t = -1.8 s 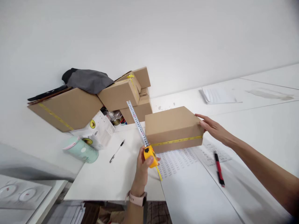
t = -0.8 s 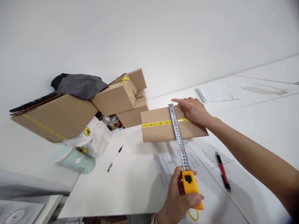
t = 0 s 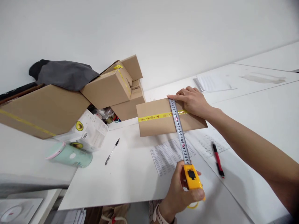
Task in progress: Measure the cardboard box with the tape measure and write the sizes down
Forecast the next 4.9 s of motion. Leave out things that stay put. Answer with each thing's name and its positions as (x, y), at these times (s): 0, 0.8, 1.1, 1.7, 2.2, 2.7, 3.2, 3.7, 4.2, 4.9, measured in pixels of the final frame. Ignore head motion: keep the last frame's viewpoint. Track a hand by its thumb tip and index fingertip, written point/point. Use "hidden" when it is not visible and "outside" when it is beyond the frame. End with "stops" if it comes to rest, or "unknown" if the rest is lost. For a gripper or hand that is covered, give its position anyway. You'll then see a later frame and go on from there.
cardboard box with yellow tape: (171, 116) (170, 116) (170, 116) (169, 125) (168, 121) stops
yellow tape measure: (192, 179) (186, 152) (185, 152) (187, 199) (195, 211) (172, 184) (161, 160) stops
red and black pen: (218, 159) (218, 159) (218, 159) (218, 159) (218, 159) (218, 159) (218, 166) (196, 165) (197, 163) (196, 166)
left hand: (209, 197)/(193, 170) (194, 157)/(180, 135) (193, 157)/(180, 135) outside/(183, 180) outside/(192, 188) (181, 198)/(165, 170) (165, 167)/(163, 155) (170, 170)/(163, 154) stops
right hand: (178, 98)/(167, 98) (180, 98)/(167, 97) (179, 98)/(168, 97) (177, 124)/(175, 116) (216, 151)/(208, 145) (205, 158)/(208, 156) (215, 155)/(211, 153) (179, 159)/(178, 160) (177, 163)/(185, 166) (178, 165)/(185, 169)

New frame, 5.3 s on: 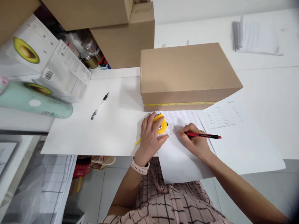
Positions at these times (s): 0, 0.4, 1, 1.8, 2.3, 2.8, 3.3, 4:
red and black pen: (199, 135) (200, 134) (200, 134) (200, 135) (201, 134) (201, 134) (202, 133) (228, 134)
right hand: (179, 131)/(185, 135) (179, 131)/(186, 135) (179, 130)/(186, 135) (180, 130)/(186, 134) (181, 131)/(187, 135) (180, 130)/(187, 135) (180, 130)/(189, 135) (217, 125)/(214, 120)

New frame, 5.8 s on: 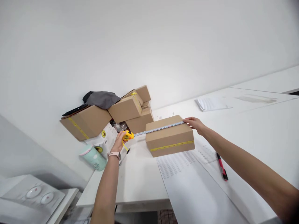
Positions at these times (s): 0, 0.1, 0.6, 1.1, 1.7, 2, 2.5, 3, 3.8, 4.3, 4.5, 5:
cardboard box with yellow tape: (170, 136) (170, 136) (170, 136) (170, 136) (170, 136) (170, 136) (170, 136) (170, 136) (170, 136) (170, 136) (170, 136) (163, 133)
yellow tape measure: (128, 136) (131, 135) (135, 133) (135, 132) (135, 132) (134, 132) (133, 138) (166, 169) (167, 148) (157, 150) (136, 157) (136, 143)
left hand: (125, 130)/(126, 129) (128, 129)/(129, 128) (133, 129)/(134, 128) (133, 129)/(135, 128) (133, 129)/(134, 128) (134, 132)/(135, 128) (137, 141)/(138, 135) (162, 160)/(166, 160) (162, 137)/(172, 143) (152, 143)/(157, 143) (136, 152)/(136, 149) (134, 138)/(137, 137)
right hand: (182, 119)/(184, 121) (179, 121)/(182, 122) (176, 124)/(180, 127) (175, 123)/(179, 125) (176, 125)/(177, 126) (178, 126)/(177, 125) (177, 126)/(177, 125) (171, 120)/(171, 122) (162, 119)/(164, 122) (168, 110)/(169, 114) (182, 119)/(181, 122) (173, 119)/(175, 120)

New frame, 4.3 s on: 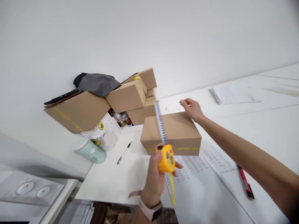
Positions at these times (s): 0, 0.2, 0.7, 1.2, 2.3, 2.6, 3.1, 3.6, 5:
cardboard box with yellow tape: (171, 134) (171, 134) (174, 132) (174, 125) (174, 126) (174, 135) (172, 130) stops
yellow tape measure: (166, 159) (138, 161) (138, 144) (176, 170) (185, 171) (190, 199) (200, 223) (205, 221) (169, 168)
left hand: (160, 149)/(166, 147) (139, 156)/(137, 150) (136, 139)/(139, 135) (175, 165)/(175, 155) (186, 166)/(183, 157) (194, 205)/(188, 181) outside/(200, 201) outside/(193, 189) (175, 177)/(171, 161)
right hand: (181, 102)/(180, 107) (201, 115)/(196, 117) (188, 115)/(190, 116) (184, 107)/(177, 105) (183, 109)/(172, 108) (180, 120)/(179, 114) unknown

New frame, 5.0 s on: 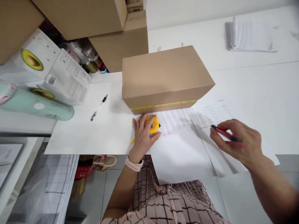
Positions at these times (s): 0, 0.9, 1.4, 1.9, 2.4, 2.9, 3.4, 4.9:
yellow tape measure: (152, 124) (153, 124) (153, 124) (153, 124) (153, 124) (153, 124) (153, 124) (167, 144)
red and black pen: (228, 135) (201, 133) (198, 134) (200, 133) (201, 133) (200, 132) (202, 132) (217, 130)
left hand: (157, 131)/(155, 118) (159, 130)/(155, 117) (158, 130)/(155, 117) (158, 130)/(155, 117) (158, 130)/(155, 117) (158, 130)/(155, 117) (158, 130)/(155, 117) (174, 158)/(167, 126)
right hand: (210, 129)/(217, 130) (179, 129)/(186, 134) (177, 129)/(185, 135) (178, 129)/(186, 135) (180, 128)/(186, 135) (180, 129)/(186, 134) (180, 128)/(188, 133) (192, 133)/(176, 133)

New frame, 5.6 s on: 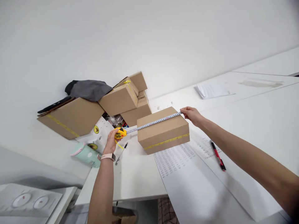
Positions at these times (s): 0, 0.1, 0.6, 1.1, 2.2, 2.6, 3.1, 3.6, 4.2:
cardboard box with yellow tape: (163, 130) (163, 130) (163, 130) (163, 130) (163, 130) (163, 130) (163, 130) (161, 128) (159, 119)
yellow tape measure: (120, 134) (120, 133) (128, 131) (129, 131) (172, 158) (178, 160) (150, 167) (134, 145) (171, 159)
left hand: (119, 128)/(118, 129) (119, 128)/(119, 129) (127, 127)/(128, 126) (127, 127)/(128, 127) (164, 150)/(175, 146) (172, 151)/(182, 151) (153, 164)/(147, 152) (132, 141)/(132, 138) (176, 159)/(175, 148)
right hand: (178, 110)/(183, 112) (176, 112)/(179, 113) (172, 114)/(176, 117) (172, 114)/(178, 119) (153, 110)/(157, 113) (155, 113)/(160, 115) (177, 98)/(175, 105) (171, 109)/(174, 112) (164, 101)/(162, 101)

